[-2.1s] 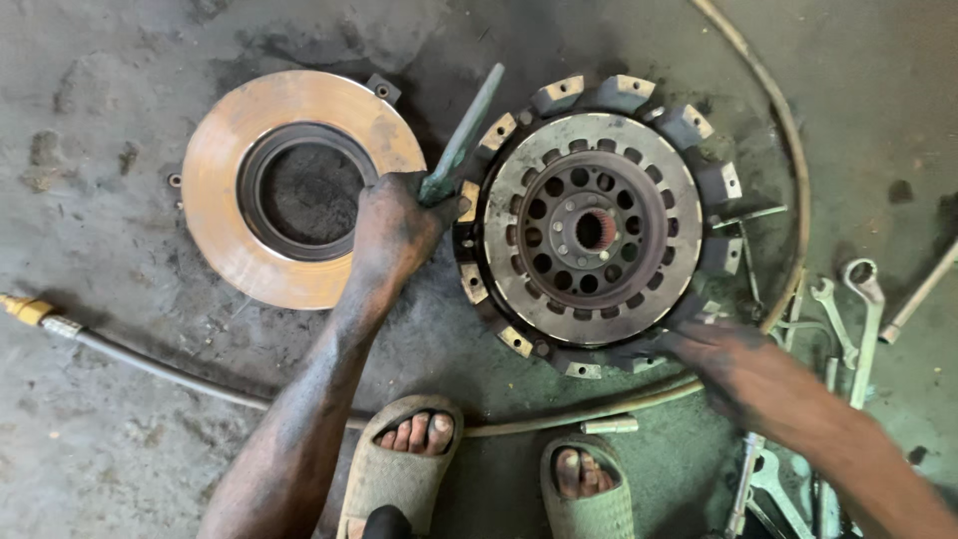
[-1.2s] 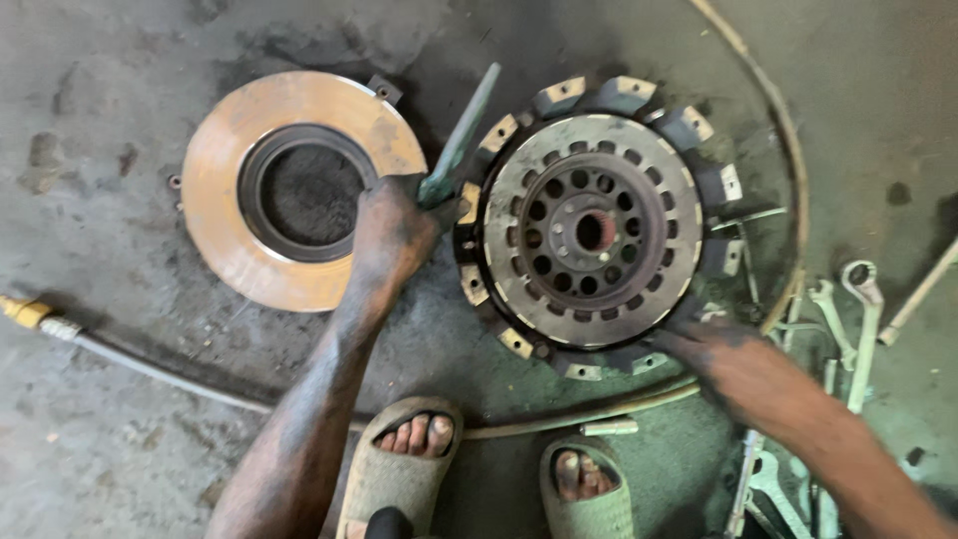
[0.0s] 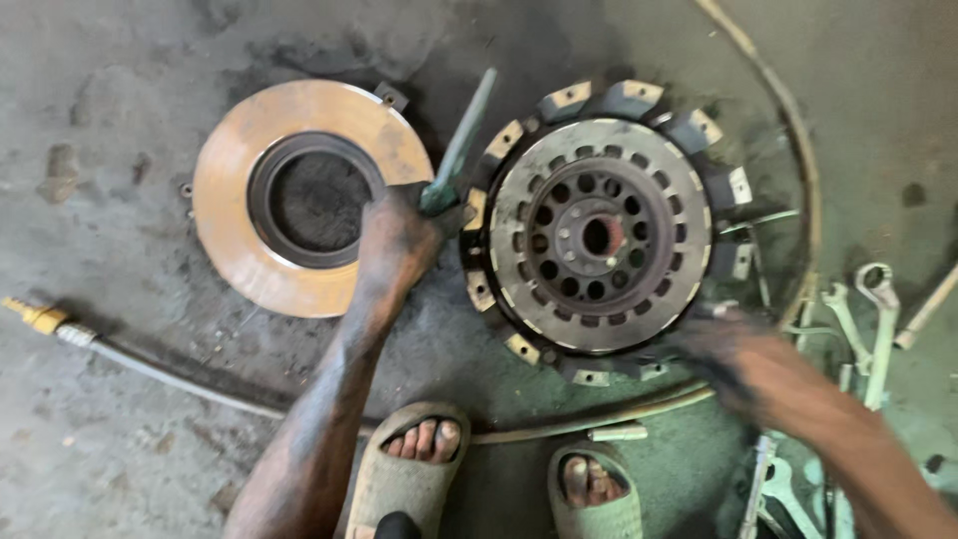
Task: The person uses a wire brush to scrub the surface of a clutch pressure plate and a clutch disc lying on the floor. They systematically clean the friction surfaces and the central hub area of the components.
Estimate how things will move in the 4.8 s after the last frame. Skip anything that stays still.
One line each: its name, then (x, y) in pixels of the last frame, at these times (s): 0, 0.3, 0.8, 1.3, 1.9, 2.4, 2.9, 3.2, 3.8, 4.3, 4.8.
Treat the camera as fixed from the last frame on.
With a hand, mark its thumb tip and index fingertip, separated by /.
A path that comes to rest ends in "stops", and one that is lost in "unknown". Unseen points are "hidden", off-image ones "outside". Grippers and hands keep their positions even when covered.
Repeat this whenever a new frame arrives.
flat dark metal scraper blade: (659, 349) (650, 350) (641, 353) (602, 358) (595, 364) (607, 359) (585, 363) (591, 358) (688, 335) (721, 326) (715, 329)
left hand: (469, 212)/(433, 211) (471, 212)/(440, 201) (468, 212)/(432, 214) (465, 211)/(446, 196) (468, 216)/(444, 204) (467, 211)/(442, 204) (461, 216)/(442, 203) (463, 214)/(445, 203) (467, 210)/(444, 200) (468, 217)/(441, 213) (465, 217)/(442, 211)
right hand: (711, 358)/(666, 341) (712, 356)/(657, 336) (680, 373)/(646, 362) (659, 381)/(631, 365) (651, 380)/(623, 366) (641, 375)/(620, 359) (655, 384)/(624, 360) (643, 379)/(614, 344) (781, 361)/(703, 329) (801, 358)/(710, 321) (800, 351)/(715, 327)

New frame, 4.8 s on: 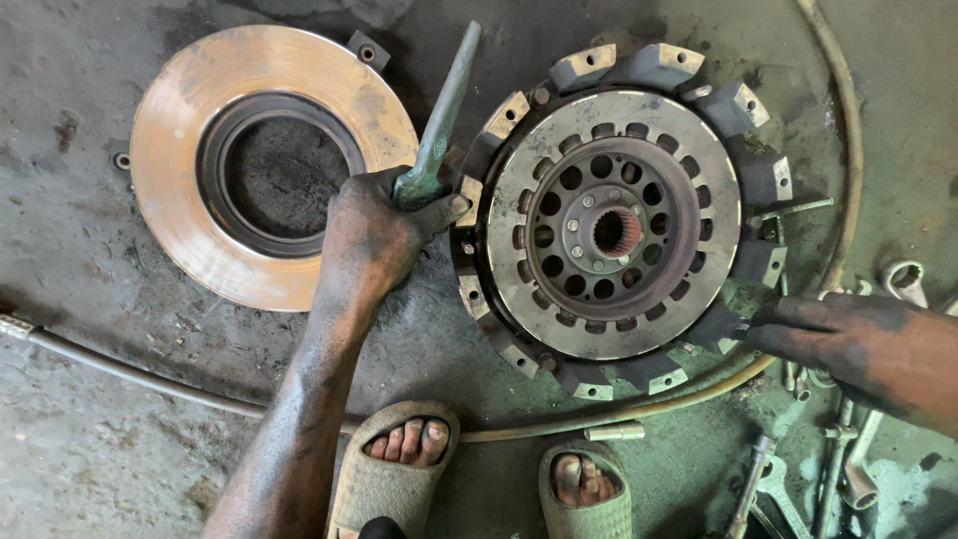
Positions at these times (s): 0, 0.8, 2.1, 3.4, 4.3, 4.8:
flat dark metal scraper blade: (738, 329) (724, 318) (717, 315) (749, 308) (727, 303) (748, 310)
right hand: (833, 361)/(739, 328) (824, 358)/(733, 314) (818, 372)/(724, 322) (830, 332)/(736, 296) (834, 339)/(737, 300) (830, 339)/(742, 293)

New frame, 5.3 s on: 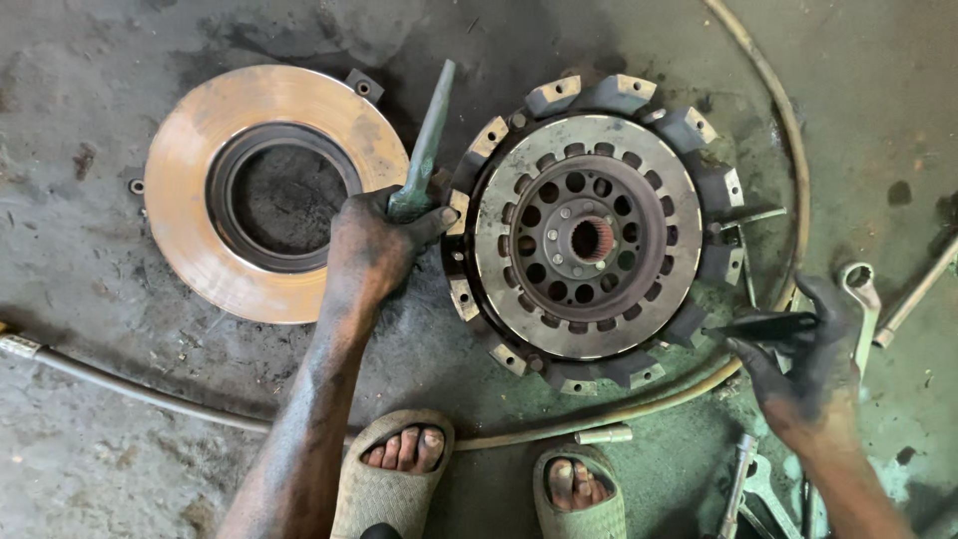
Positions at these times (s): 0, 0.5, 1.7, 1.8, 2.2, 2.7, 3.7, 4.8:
green-handled brush: (418, 178) (416, 176) (422, 173) (425, 164) (422, 163) (421, 167) (418, 173) (410, 156)
flat dark metal scraper blade: (760, 326) (755, 240) (710, 243) (719, 230) (675, 211) (629, 212) (701, 246) (703, 226)
left hand: (455, 213)/(433, 200) (455, 213)/(429, 200) (461, 211)/(435, 195) (456, 213)/(431, 210) (454, 207)/(431, 196) (454, 213)/(436, 186) (452, 213)/(429, 197) (436, 209)/(408, 212)
right hand: (737, 340)/(810, 277) (733, 299)/(745, 232) (716, 308)/(708, 227) (703, 305)/(708, 222) (725, 301)/(700, 223) (705, 260)/(631, 230) (695, 255)/(705, 237) (708, 255)/(709, 235)

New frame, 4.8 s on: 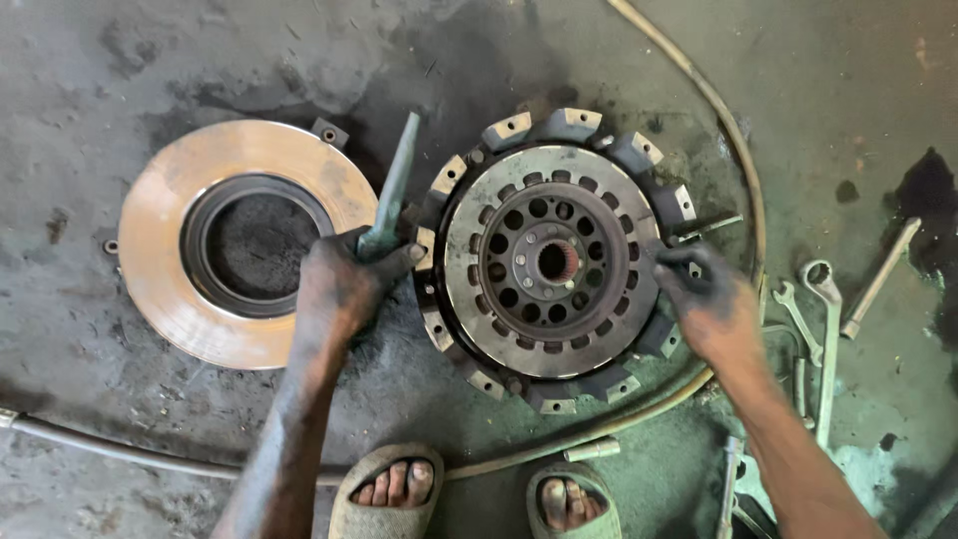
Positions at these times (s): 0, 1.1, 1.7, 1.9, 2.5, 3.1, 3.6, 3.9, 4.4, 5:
green-handled brush: (386, 216) (650, 280) (637, 286) (566, 345) (470, 290) (511, 185) (604, 203) (502, 226) (520, 288) (523, 251)
flat dark metal scraper blade: (662, 255) (811, 369) (802, 376) (797, 394) (744, 371) (734, 382) (730, 384) (715, 382) stops
left hand: (413, 261)/(389, 266) (675, 289)/(674, 266) (669, 315)/(650, 300) (610, 363)/(576, 349) (506, 303)/(471, 314) (534, 220)/(514, 205) (617, 223)/(615, 214) (526, 250)/(480, 239) (544, 311)/(519, 311) (555, 262)/(540, 265)
right hand: (669, 282)/(668, 262) (798, 397)/(806, 378) (800, 404)/(805, 387) (792, 410)/(797, 388) (745, 400)/(737, 405) (717, 398)/(715, 407) (715, 405)/(713, 396) (723, 414)/(723, 392) (722, 416)/(724, 395) (729, 417)/(731, 396)

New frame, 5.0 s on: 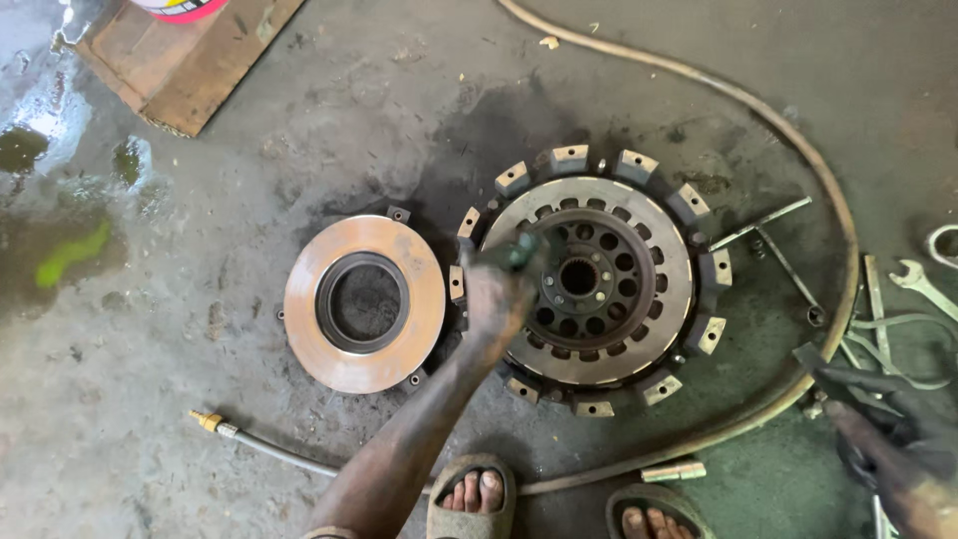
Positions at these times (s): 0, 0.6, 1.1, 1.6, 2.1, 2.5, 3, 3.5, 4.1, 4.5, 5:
green-handled brush: (516, 252) (620, 255) (672, 273) (683, 288) (584, 255) (574, 265) (574, 271) (567, 292) (530, 320) (513, 323) (473, 318)
flat dark metal scraper blade: (823, 374) (816, 373) (846, 387) (800, 382) (748, 273) (752, 283) (759, 296) (734, 304) (711, 384) (695, 365) (699, 350)
left hand: (544, 256)/(539, 262) (653, 250)/(659, 233) (706, 292)/(701, 304) (720, 306)/(714, 295) (625, 260)/(622, 258) (618, 266)/(610, 266) (616, 272)/(610, 268) (613, 288)/(606, 287) (594, 313)/(580, 303) (578, 315)/(564, 304) (524, 306)/(523, 298)
right hand: (844, 416)/(846, 390) (827, 416)/(826, 376) (856, 434)/(861, 389) (828, 417)/(831, 377) (783, 316)/(765, 276) (758, 309)/(754, 283) (764, 312)/(755, 287) (779, 322)/(747, 295) (727, 395)/(726, 380) (715, 394)/(708, 372) (725, 390)/(707, 357)

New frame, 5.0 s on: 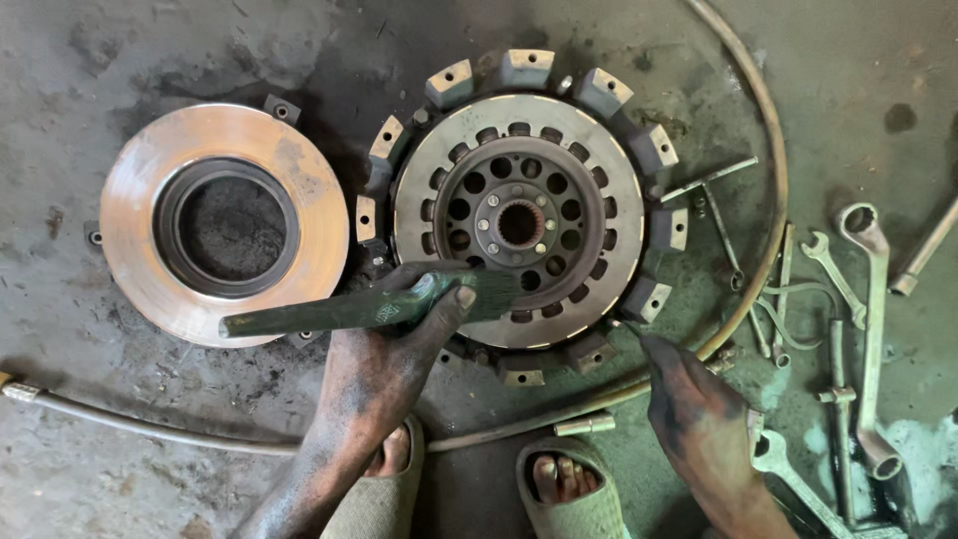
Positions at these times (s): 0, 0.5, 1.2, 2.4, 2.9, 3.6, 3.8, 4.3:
green-handled brush: (392, 307) (381, 305) hidden (471, 350) (477, 352) (479, 350) (474, 340) (480, 347)
flat dark metal scraper blade: (636, 331) (627, 339) (649, 184) (661, 187) (675, 205) (671, 201) (673, 190) (680, 174)
left hand: (468, 296)/(458, 277) (460, 293)/(450, 274) (469, 312)/(460, 271) (479, 340)/(479, 276) stops
right hand: (657, 373)/(647, 341) (651, 362)/(640, 338) (671, 185)/(676, 175) (685, 196)/(692, 228) (680, 183)/(690, 207) (669, 195)/(685, 221) (675, 202)/(693, 219) (689, 218)/(712, 194)

